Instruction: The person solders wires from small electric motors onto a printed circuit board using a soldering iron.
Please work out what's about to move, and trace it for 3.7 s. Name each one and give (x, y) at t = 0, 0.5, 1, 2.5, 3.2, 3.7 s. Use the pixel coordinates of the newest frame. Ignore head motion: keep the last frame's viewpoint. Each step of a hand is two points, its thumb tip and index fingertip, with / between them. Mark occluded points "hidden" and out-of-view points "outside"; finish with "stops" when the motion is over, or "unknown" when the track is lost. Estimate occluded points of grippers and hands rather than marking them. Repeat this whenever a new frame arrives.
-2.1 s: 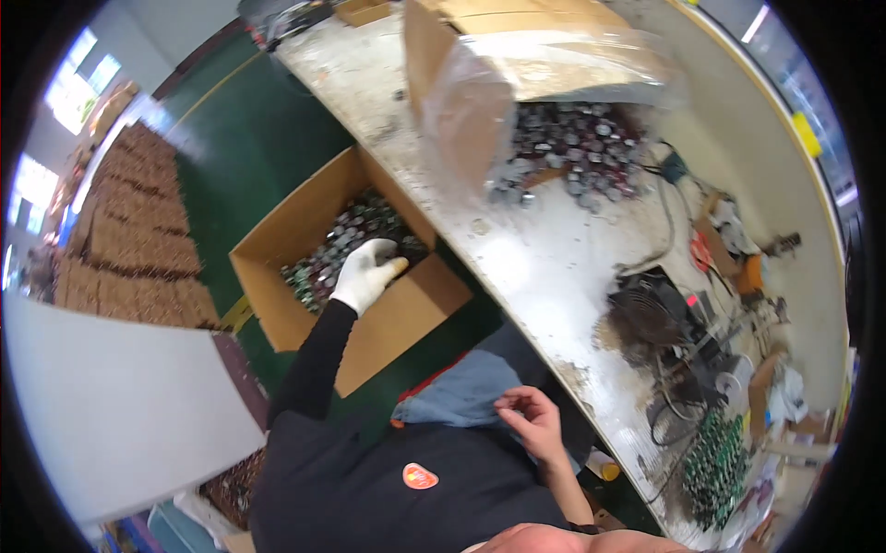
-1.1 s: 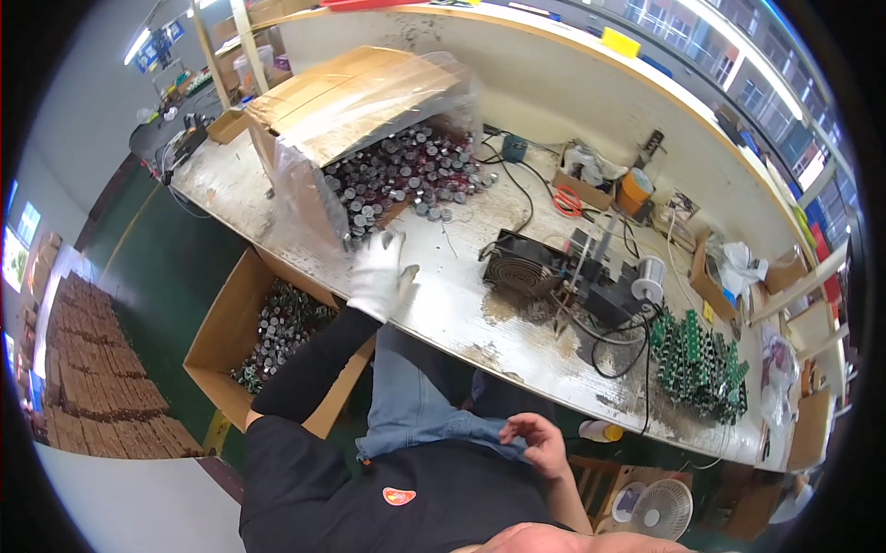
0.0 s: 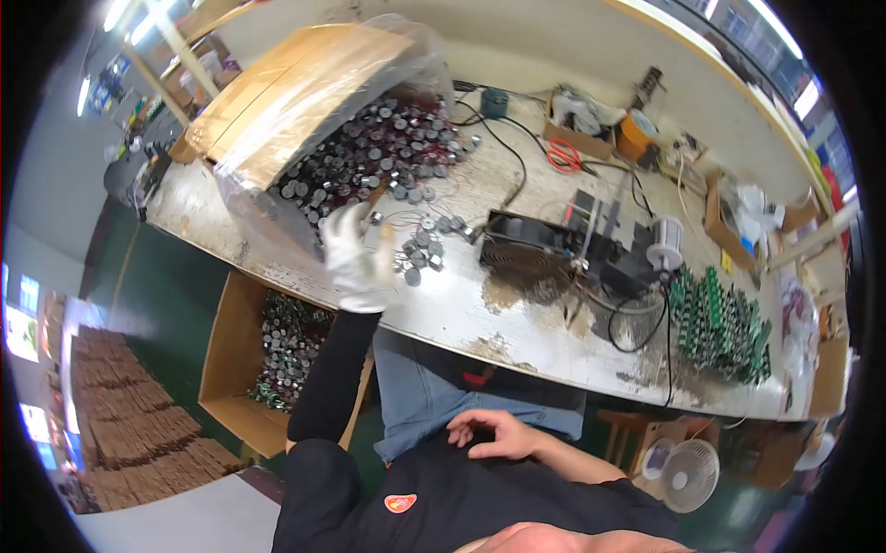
green circuit board strip: hidden hidden (743, 348) (611, 350) (558, 368) (556, 371)
left hand: (385, 226)/(365, 206) (418, 271)/(405, 263) (425, 272)/(422, 264) (501, 314)/(499, 307) (538, 331)/(535, 335) (550, 341)/(543, 342)
right hand: (469, 455)/(451, 429) (514, 445)/(506, 424) (719, 349)/(737, 345) (610, 348)/(621, 333) (562, 365)/(563, 353) (559, 370)/(562, 353)

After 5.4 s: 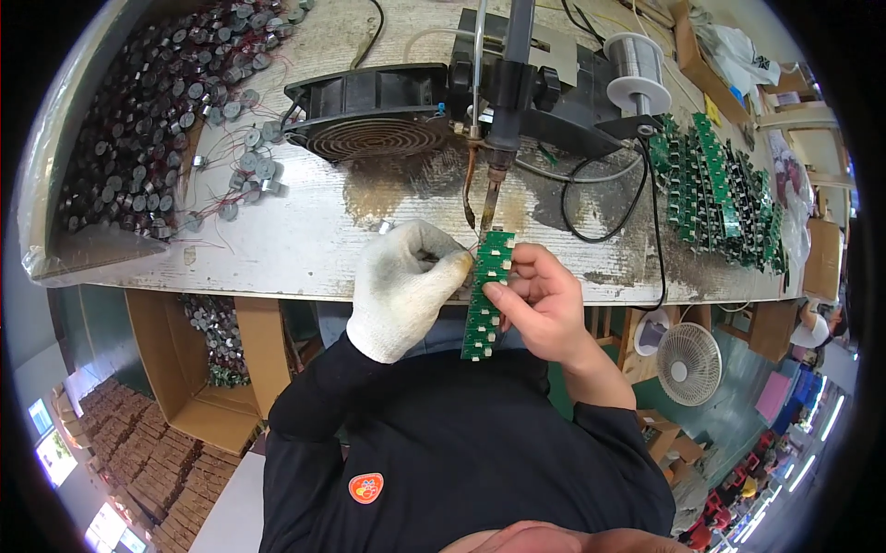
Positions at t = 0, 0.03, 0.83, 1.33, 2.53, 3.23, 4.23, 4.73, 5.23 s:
green circuit board strip: (487, 294) (487, 295) (487, 293) (487, 291) (497, 252) (487, 269) (486, 276) stops
small round motor with wires: (386, 227) (386, 227) (387, 203) (388, 189) stops
left hand: (462, 257)/(457, 259) (462, 256)/(457, 259) (463, 253)/(456, 254) (458, 257)/(449, 246) (341, 221)/(338, 200) (454, 255)/(455, 256) (455, 256)/(455, 258) (457, 247)/(457, 252) (454, 244)/(453, 250)

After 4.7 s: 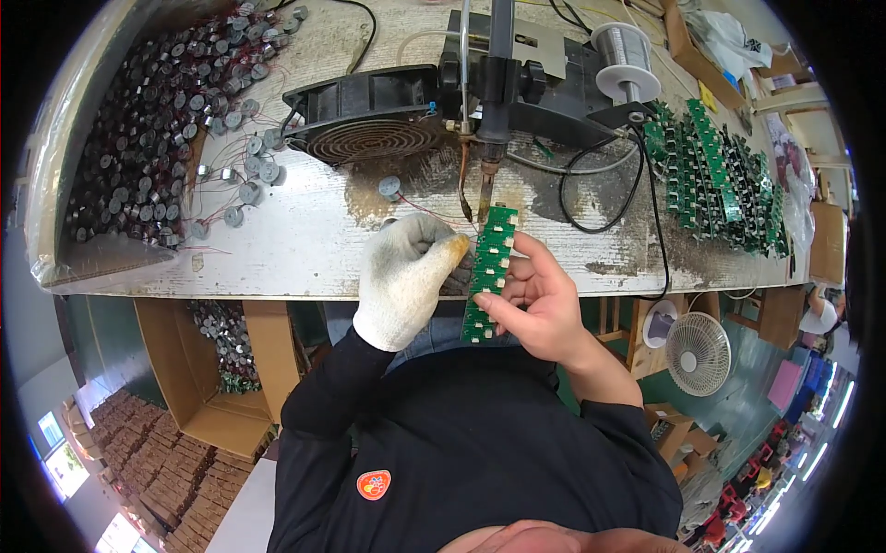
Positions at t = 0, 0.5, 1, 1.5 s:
green circuit board strip: (490, 274) (487, 273) (508, 246) (509, 238)
small round motor with wires: (389, 225) (389, 222) (395, 206) (395, 206)
left hand: (458, 243)/(458, 248) (455, 240)/(454, 246) (316, 198)/(293, 177) (272, 124)/(273, 113)
right hand: (485, 300)/(499, 238) (482, 298)/(494, 237) (504, 261)/(519, 207) (505, 252)/(522, 203)

